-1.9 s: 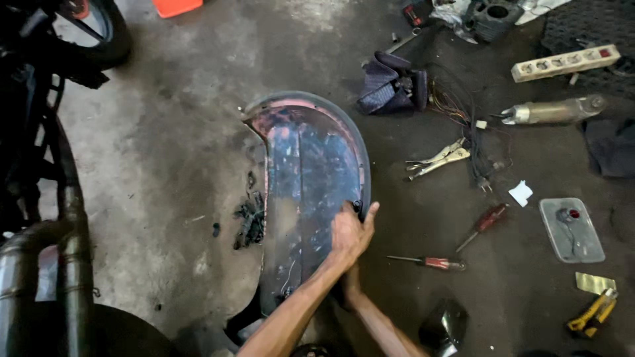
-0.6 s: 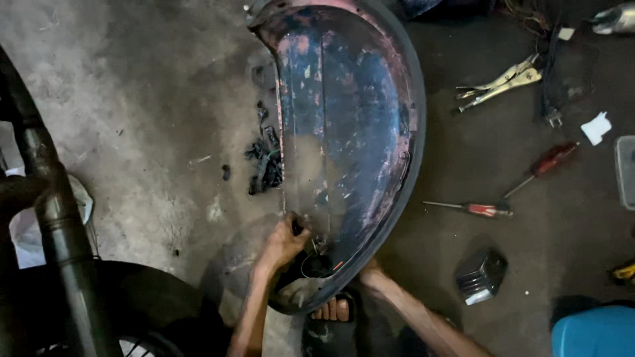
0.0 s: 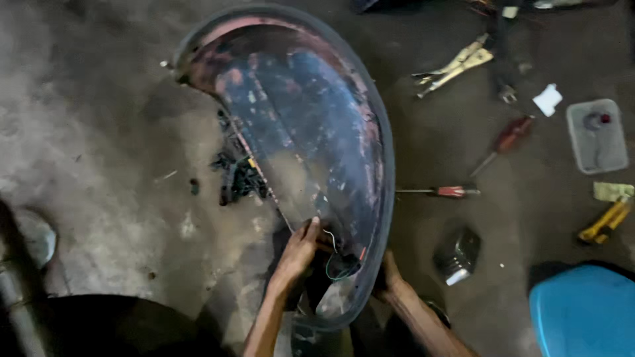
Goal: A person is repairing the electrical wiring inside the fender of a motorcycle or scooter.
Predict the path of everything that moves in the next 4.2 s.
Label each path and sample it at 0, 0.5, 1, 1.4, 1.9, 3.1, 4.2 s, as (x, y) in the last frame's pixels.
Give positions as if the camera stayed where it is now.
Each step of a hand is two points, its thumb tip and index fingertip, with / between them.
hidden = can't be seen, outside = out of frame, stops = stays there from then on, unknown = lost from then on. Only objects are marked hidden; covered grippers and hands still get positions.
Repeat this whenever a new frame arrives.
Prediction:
left hand: (320, 218)/(324, 222) (327, 237)/(324, 259) (327, 239)/(334, 255) (322, 238)/(330, 217) (330, 227)/(332, 222) (330, 263)/(332, 233) (333, 239)/(333, 231)
right hand: (348, 249)/(343, 253) (368, 256)/(360, 264) (366, 258)/(356, 269) (375, 262)/(355, 261) (346, 239)/(346, 232) (352, 237)/(354, 233) (352, 240)/(354, 235)

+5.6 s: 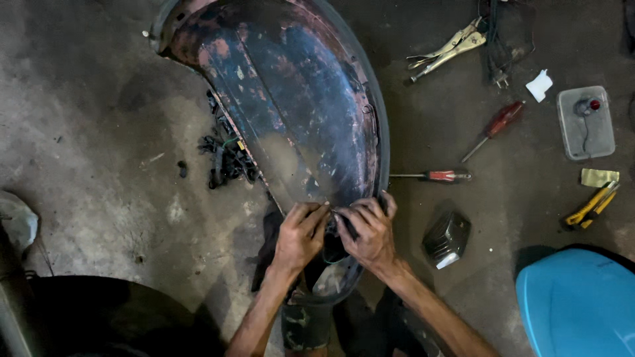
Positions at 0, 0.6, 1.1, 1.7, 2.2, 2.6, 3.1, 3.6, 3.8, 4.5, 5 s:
left hand: (329, 213)/(332, 205) (327, 211)/(330, 217) (327, 210)/(325, 210) (316, 241)/(320, 225) (315, 247)/(319, 239) (320, 229)/(317, 212) (318, 218)/(313, 206) (320, 221)/(320, 216) (323, 222)/(321, 219) (314, 216)/(313, 217) (310, 217)/(311, 219)
right hand: (337, 217)/(338, 213) (337, 217)/(338, 213) (339, 218)/(339, 214) (344, 234)/(347, 236) (347, 235)/(347, 234) (339, 229)/(340, 222) (329, 222)/(329, 214) (329, 224)/(326, 216) (324, 226)/(324, 219) stops

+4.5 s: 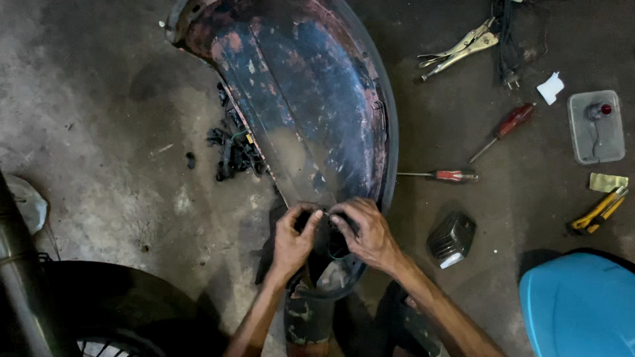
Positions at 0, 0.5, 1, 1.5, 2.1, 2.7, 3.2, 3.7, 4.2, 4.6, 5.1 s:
left hand: (320, 210)/(319, 211) (317, 211)/(317, 213) (323, 218)/(321, 215) (322, 216)/(321, 219) (324, 228)/(327, 219) (326, 215)/(329, 223) (321, 221)/(323, 216) (325, 217)/(327, 223) (323, 212)/(323, 216) (324, 214)/(325, 208) (325, 209)/(325, 213)

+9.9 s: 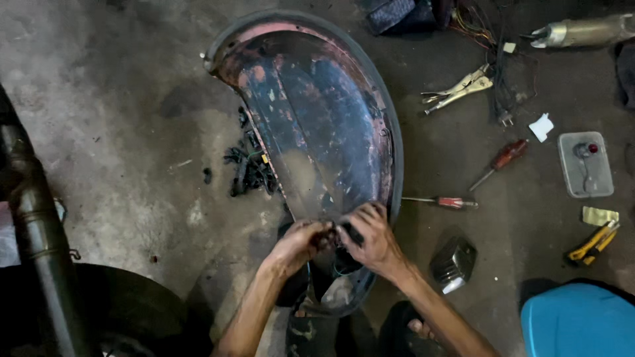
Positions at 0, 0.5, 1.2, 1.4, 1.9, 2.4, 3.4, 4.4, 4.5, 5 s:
left hand: (331, 222)/(333, 230) (334, 225)/(332, 222) (336, 225)/(335, 217) (337, 222)/(331, 223) (332, 221)/(326, 212) (334, 226)/(333, 219) (336, 221)/(335, 219) (334, 220)/(337, 223) (328, 221)/(334, 231) (332, 221)/(329, 215)

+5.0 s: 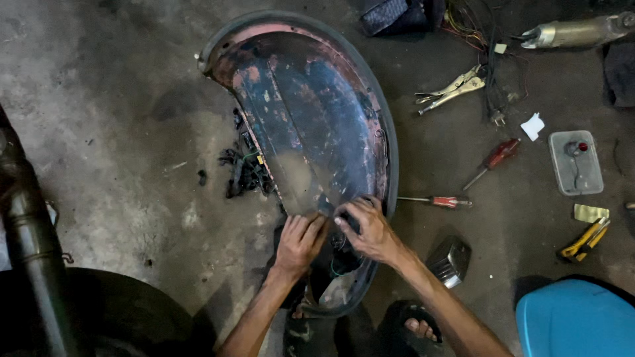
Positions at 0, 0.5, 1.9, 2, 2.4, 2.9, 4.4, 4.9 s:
left hand: (330, 222)/(326, 217) (317, 217)/(316, 218) (327, 222)/(322, 217) (331, 217)/(323, 216) (329, 220)/(321, 218) (328, 222)/(323, 218) (335, 228)/(333, 221) (327, 218)/(327, 228)

